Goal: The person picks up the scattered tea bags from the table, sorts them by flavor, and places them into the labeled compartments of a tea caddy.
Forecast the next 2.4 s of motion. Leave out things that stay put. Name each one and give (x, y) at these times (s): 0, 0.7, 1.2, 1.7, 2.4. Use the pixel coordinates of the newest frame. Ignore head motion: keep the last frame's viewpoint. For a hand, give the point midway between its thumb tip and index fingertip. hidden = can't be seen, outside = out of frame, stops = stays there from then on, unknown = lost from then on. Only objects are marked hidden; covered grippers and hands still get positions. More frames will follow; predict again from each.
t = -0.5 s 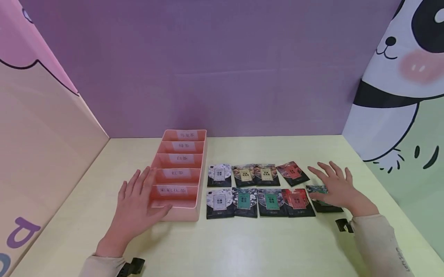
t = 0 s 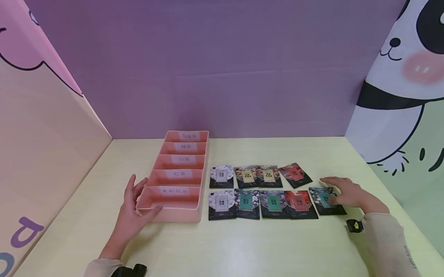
teal-label tea bag: (327, 201) (329, 200) (335, 196) (324, 180) (272, 157)
right hand: (315, 190) (320, 191) (334, 183) (324, 168) (274, 147)

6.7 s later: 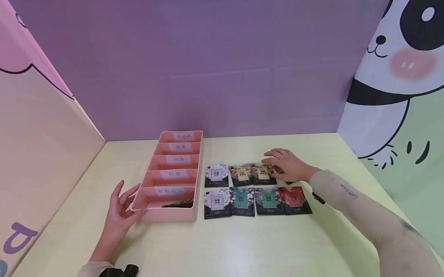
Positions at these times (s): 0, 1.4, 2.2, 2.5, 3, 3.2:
red-label tea bag: hidden (294, 169) (296, 160) (288, 157) (258, 152) (243, 154)
right hand: (259, 167) (285, 159) (290, 149) (284, 146) (256, 143) (242, 143)

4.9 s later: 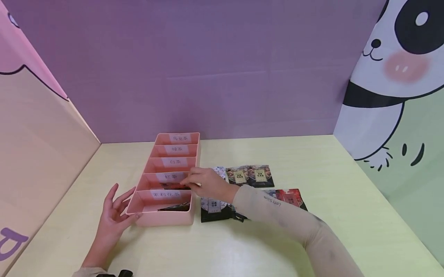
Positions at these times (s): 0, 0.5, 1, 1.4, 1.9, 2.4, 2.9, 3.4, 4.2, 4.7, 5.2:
yellow-label tea bag: (260, 176) (260, 176) (260, 176) (260, 176) (260, 176) (260, 176) (262, 173) (264, 172) (250, 156) (235, 152) (219, 151)
right hand: (179, 183) (180, 188) (190, 190) (214, 187) (242, 168) (251, 171) (252, 169) (257, 163) (247, 148) (233, 144) (218, 143)

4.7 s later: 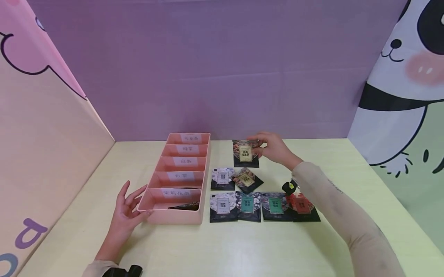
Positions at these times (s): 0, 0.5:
yellow-label tea bag: (246, 153) (230, 152)
right hand: (243, 145) (228, 144)

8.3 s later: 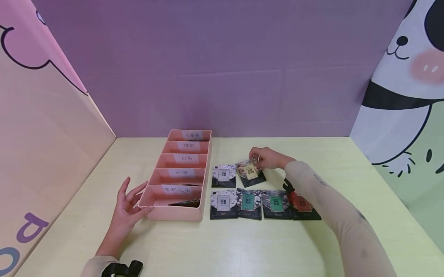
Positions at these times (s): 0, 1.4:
yellow-label tea bag: (250, 172) (225, 142)
right hand: (245, 162) (227, 134)

